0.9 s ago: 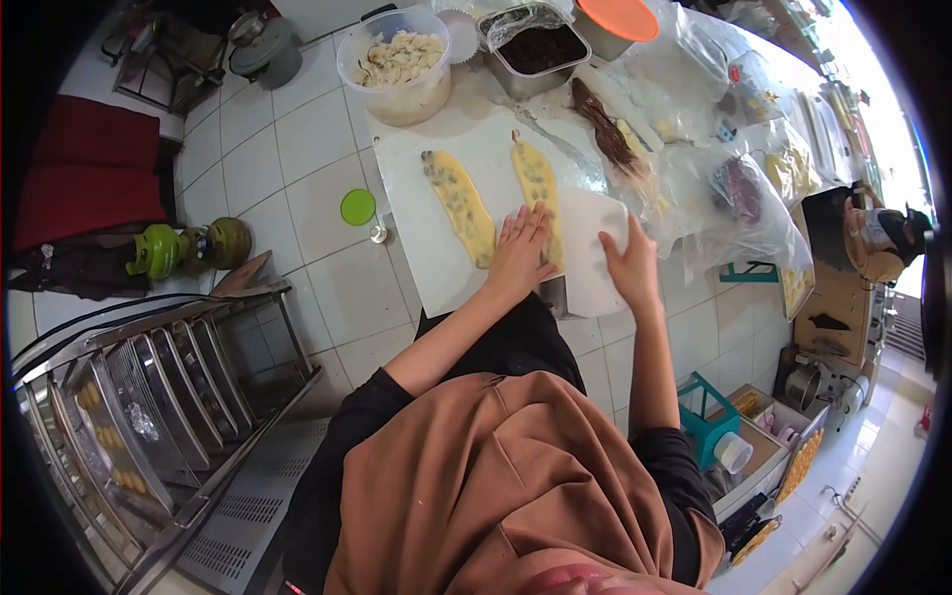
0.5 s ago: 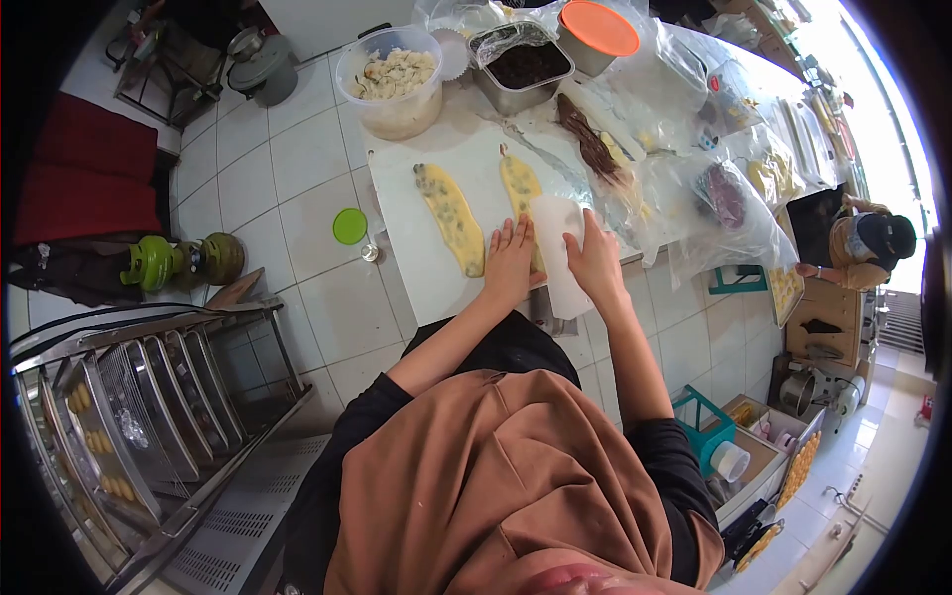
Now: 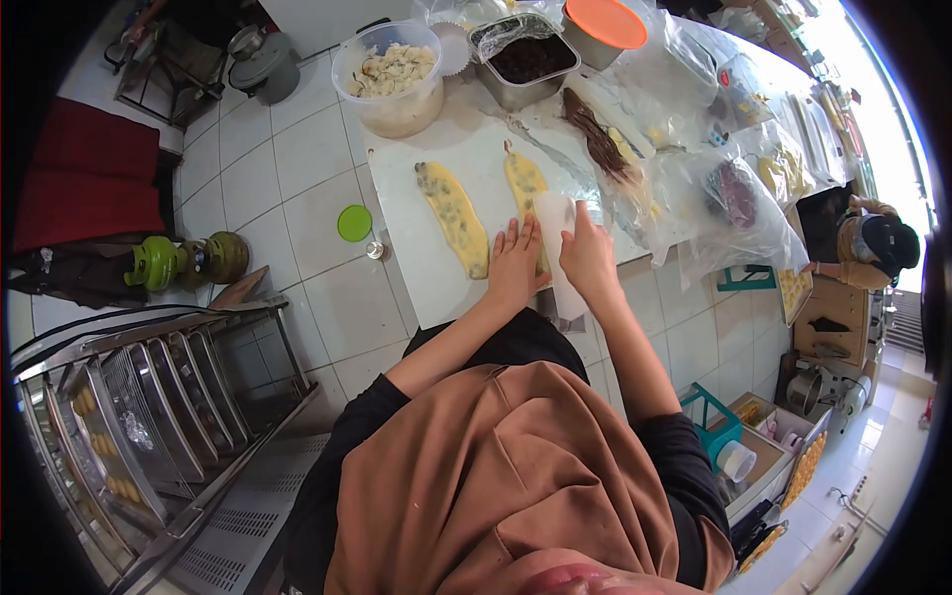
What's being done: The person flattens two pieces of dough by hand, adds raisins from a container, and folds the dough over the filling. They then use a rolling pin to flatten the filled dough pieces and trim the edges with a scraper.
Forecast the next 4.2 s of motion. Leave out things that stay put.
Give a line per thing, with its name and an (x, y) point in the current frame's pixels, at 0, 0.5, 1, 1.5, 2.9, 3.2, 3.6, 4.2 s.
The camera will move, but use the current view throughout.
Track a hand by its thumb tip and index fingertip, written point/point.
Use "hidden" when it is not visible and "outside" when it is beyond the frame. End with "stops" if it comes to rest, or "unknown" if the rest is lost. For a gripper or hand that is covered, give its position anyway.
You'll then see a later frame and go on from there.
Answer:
white plastic dough scraper: (561, 256) (565, 271) (566, 231) (552, 221) (474, 253) (470, 251) (493, 264) (468, 226)
left hand: (546, 276)/(533, 221) (544, 279)/(534, 222) (533, 228)/(522, 182) (533, 229)/(520, 183) (475, 274)/(448, 209) (475, 272)/(446, 209) (474, 266)/(443, 207) (448, 218)/(436, 188)
right hand: (565, 235)/(576, 209) (570, 253)/(580, 221) (573, 207)/(588, 179) (551, 204)/(562, 173) (472, 238)/(478, 207) (468, 241)/(470, 210) (493, 239)/(503, 205) (464, 204)/(473, 169)

